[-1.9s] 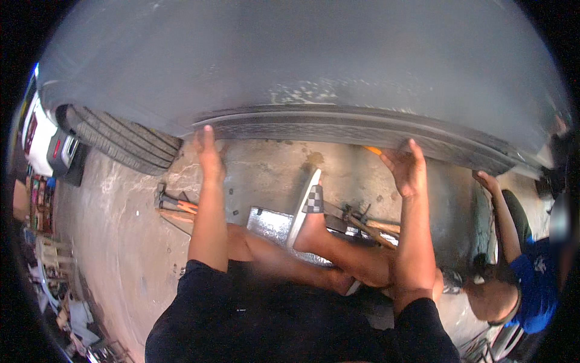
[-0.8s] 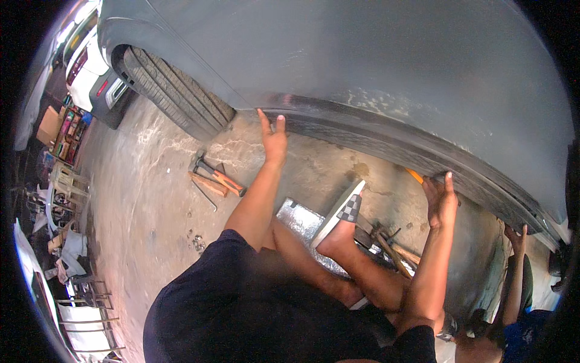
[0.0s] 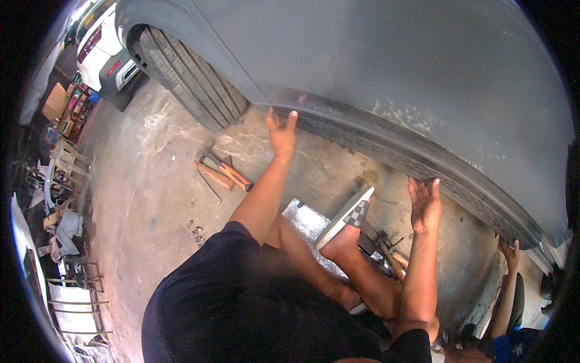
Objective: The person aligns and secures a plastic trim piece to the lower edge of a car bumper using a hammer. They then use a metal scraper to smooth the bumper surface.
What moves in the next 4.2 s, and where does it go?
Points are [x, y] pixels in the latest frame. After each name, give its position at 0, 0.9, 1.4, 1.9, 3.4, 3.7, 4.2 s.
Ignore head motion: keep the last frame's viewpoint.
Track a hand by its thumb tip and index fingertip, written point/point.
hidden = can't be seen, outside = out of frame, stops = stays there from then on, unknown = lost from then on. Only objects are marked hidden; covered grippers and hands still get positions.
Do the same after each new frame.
long black plastic trim piece: [403, 155] [429, 172] [438, 174] [443, 175] [412, 159] [382, 149] [373, 146]
left hand: [297, 112]/[270, 107] [318, 120]/[277, 110] [313, 116]/[272, 107] [312, 113]/[272, 105] [329, 122]/[280, 109] stops
right hand: [441, 179]/[426, 178] [448, 206]/[481, 212] [445, 207]/[481, 207] [448, 206]/[480, 206] [435, 309]/[441, 303] [438, 305]/[443, 302] [440, 302]/[443, 300]

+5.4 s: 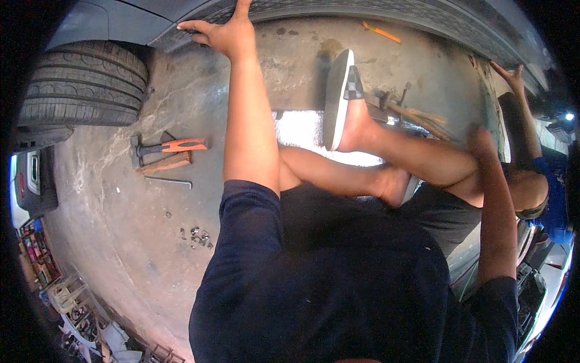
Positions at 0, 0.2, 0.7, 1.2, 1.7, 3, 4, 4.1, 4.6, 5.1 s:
long black plastic trim piece: [399, 13] [386, 12] [362, 4] [353, 3] outside [362, 41] [289, 55] stops
small wooden-handled ball-peen hammer: [417, 119] [417, 119] [417, 119] [417, 119] [417, 119] [398, 61] [328, 69] outside [307, 8] outside
left hand: outside/[176, 32] outside/[178, 26] outside/[184, 23] outside/[183, 23] outside/[180, 24] [260, 37]/[247, 47] outside/[214, 8] outside/[218, 10] outside/[213, 17] outside/[217, 21]
right hand: [470, 135]/[470, 132] [464, 126]/[465, 101] [277, 20]/outside [327, 17]/outside [374, 22]/outside [421, 83]/[416, 67] [351, 64]/[343, 61] [347, 5]/outside [346, 15]/[327, 6] outside

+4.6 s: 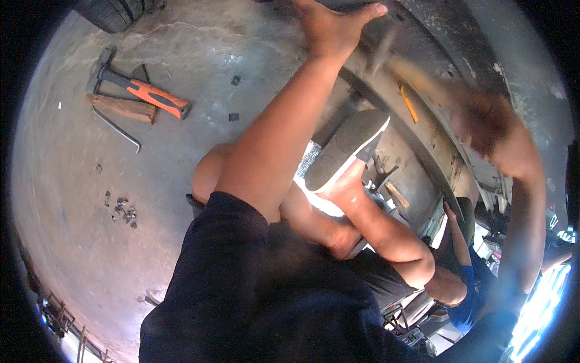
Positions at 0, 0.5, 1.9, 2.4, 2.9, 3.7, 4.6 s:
small wooden-handled ball-peen hammer: [424, 83] [442, 63] [431, 124] [381, 178] [384, 88] [433, 46] [441, 115]
left hand: [385, 6]/outside [379, 7]/outside [382, 8]/outside [369, 2]/outside [375, 8]/outside [368, 2]/outside outside
right hand: [444, 120]/[431, 90] [466, 112]/[454, 91] [459, 157]/[445, 130] [431, 184]/[402, 160] [424, 121]/[408, 104] [463, 75]/[460, 64] [460, 148]/[454, 131]

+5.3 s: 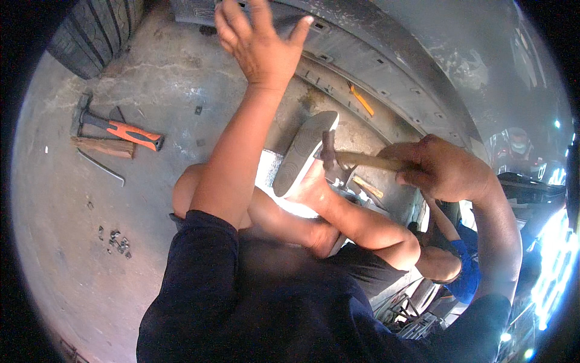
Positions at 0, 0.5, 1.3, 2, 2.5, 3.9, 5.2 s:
small wooden-handled ball-peen hammer: [379, 162] [413, 85] [381, 189] [370, 182] [333, 123] [287, 31] [266, 6]
left hand: [308, 19]/outside [320, 24]/outside [237, 95]/[224, 75] [255, 49]/[217, 3] [246, 110]/[229, 82] [250, 119]/[238, 96] [250, 117]/[237, 94]
right hand: [402, 181]/[387, 156] [427, 118]/[418, 100] [383, 211]/[382, 196] [371, 203]/[374, 188] [353, 141]/[357, 124] [307, 52]/[322, 47] [286, 25]/[302, 25]

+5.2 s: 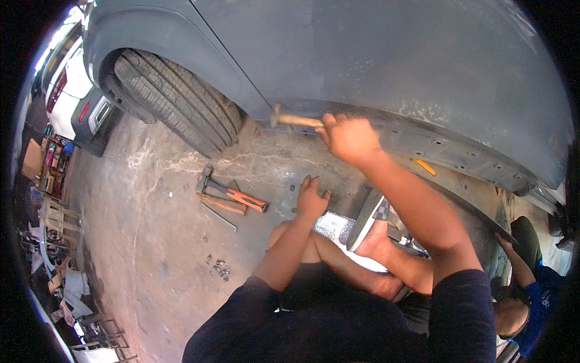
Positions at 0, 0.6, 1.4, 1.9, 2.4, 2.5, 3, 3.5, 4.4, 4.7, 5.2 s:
small wooden-handled ball-peen hammer: [305, 122] [315, 133] [326, 117] [301, 121] [329, 111] [349, 127] [448, 213] [432, 208] [425, 213] [427, 212] [427, 218]
left hand: [328, 192]/[317, 176] [327, 192]/[315, 176] [328, 192]/[318, 177] [324, 194]/[313, 178] [316, 183]/[302, 166] [304, 158]/[276, 143] [307, 52]/[261, 71] [403, 87]/[346, 76] [298, 20]/[237, 38] [422, 93]/[375, 56] [438, 144]/[473, 133]
right hand: [319, 131]/[332, 126] [334, 143]/[345, 133] [344, 132]/[357, 129] [323, 133]/[335, 126] [347, 127]/[360, 126] [369, 143]/[381, 141] [450, 229]/[447, 234] [440, 224]/[437, 232] [433, 229]/[433, 232] [435, 228]/[434, 231] [433, 232]/[432, 235]

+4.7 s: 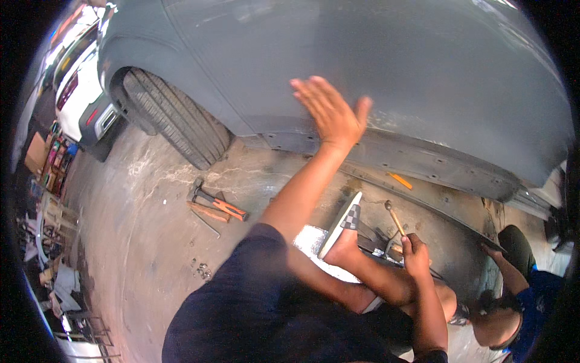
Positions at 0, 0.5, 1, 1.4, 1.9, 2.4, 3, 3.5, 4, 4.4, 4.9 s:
small wooden-handled ball-peen hammer: [397, 222] [397, 228] [399, 228] [405, 216] [340, 148] [337, 134] [343, 158] [362, 164] [374, 219] [384, 234] [413, 201]
left hand: [370, 103]/[320, 75] [397, 152]/[431, 137] [342, 136]/[367, 120] [309, 131]/[331, 116] [293, 136]/[305, 116] [293, 138]/[302, 113] [295, 100]/[231, 84] [293, 81]/[223, 53] [334, 95]/[289, 38] [401, 110]/[391, 36] [403, 112]/[410, 47]
right hand: [405, 238]/[406, 241] [402, 241]/[404, 245] [404, 242]/[405, 247] [405, 231]/[410, 232] [355, 168]/[365, 161] [348, 158]/[360, 157] [354, 173]/[365, 169] [371, 185]/[380, 181] [380, 236]/[389, 234] [387, 251]/[395, 253] [412, 219]/[417, 219]

